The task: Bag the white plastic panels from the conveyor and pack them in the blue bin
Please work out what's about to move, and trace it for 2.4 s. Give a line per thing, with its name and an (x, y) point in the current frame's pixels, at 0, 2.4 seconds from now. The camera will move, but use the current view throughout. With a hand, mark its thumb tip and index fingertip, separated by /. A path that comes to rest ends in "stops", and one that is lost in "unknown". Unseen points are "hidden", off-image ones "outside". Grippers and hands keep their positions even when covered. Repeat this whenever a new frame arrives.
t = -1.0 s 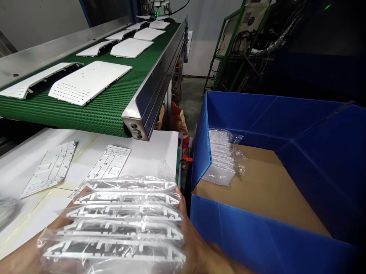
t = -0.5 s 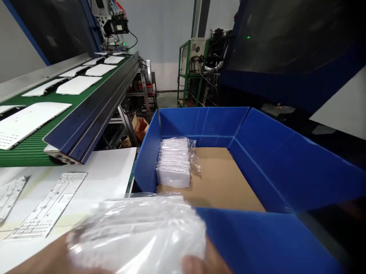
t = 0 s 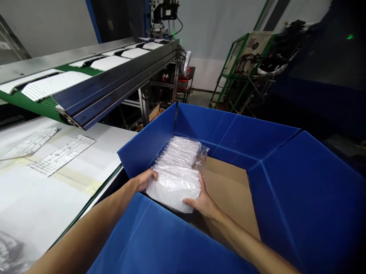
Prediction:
left hand: (159, 179)/(165, 178) outside
right hand: (186, 198)/(198, 174) outside/(11, 109)

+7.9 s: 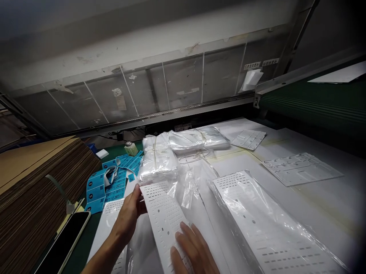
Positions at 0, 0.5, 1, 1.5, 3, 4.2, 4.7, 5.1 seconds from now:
white panels with clear bag: (166, 225) (164, 223) (166, 231) (172, 208) (166, 207) (158, 214) (172, 226) (157, 214)
left hand: (139, 184)/(153, 184) (149, 202)/(156, 192) (150, 219)/(146, 205) (148, 199)/(154, 183) (156, 210)/(162, 199) (146, 215)/(147, 205) (160, 255)/(162, 228) (151, 201)/(161, 205)
right hand: (177, 249)/(172, 251) (166, 252)/(159, 251) (172, 234)/(185, 205) (183, 210)/(184, 195) (179, 236)/(191, 205) (184, 247)/(192, 216) (177, 242)/(180, 227) (182, 231)/(185, 213)

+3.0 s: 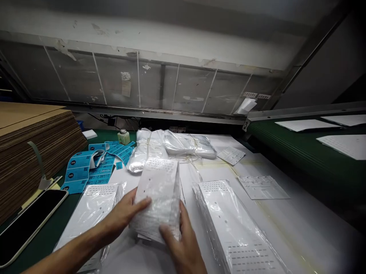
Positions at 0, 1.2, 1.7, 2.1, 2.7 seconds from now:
white panels with clear bag: (157, 198) (148, 203) (159, 215) (148, 203) (146, 197)
left hand: (151, 198)/(154, 190) (139, 202)/(138, 194) (146, 238)/(150, 216) (145, 190)/(151, 196) (141, 187)/(147, 185)
right hand: (166, 224)/(178, 200) (171, 234)/(178, 210) (162, 230)/(165, 218) (174, 219)/(175, 205) (207, 254)/(198, 244)

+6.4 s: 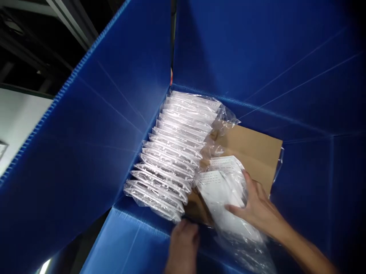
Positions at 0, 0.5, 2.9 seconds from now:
bundle of bagged white panels: (159, 192) (159, 185) (175, 154)
stack of bagged white panels: (229, 199) (222, 199) (169, 198)
left hand: (197, 221)/(192, 215) (151, 179)/(152, 184) (156, 180)/(155, 160)
right hand: (227, 200)/(244, 171) (227, 201)/(244, 172) (202, 198)/(191, 187)

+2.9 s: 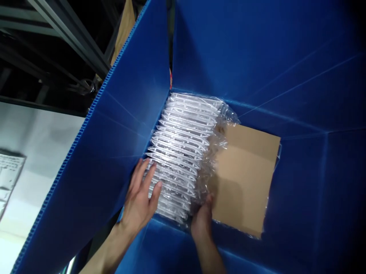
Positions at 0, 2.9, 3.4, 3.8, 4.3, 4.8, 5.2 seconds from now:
left hand: (163, 183)/(161, 164) outside outside outside outside outside outside

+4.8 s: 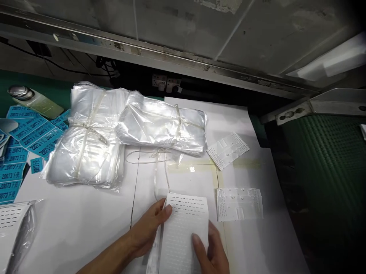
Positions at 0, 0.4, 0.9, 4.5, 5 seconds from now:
small stack of white vented panels: (183, 236) (185, 229) (192, 216) (196, 209) (196, 209)
left hand: (172, 205)/(180, 198) (179, 205)/(182, 193) (194, 193)/(185, 177) (185, 216)/(172, 193) outside
right hand: (199, 229)/(200, 219) (204, 225)/(202, 217) (214, 212)/(221, 205) (221, 209)/(224, 199) outside

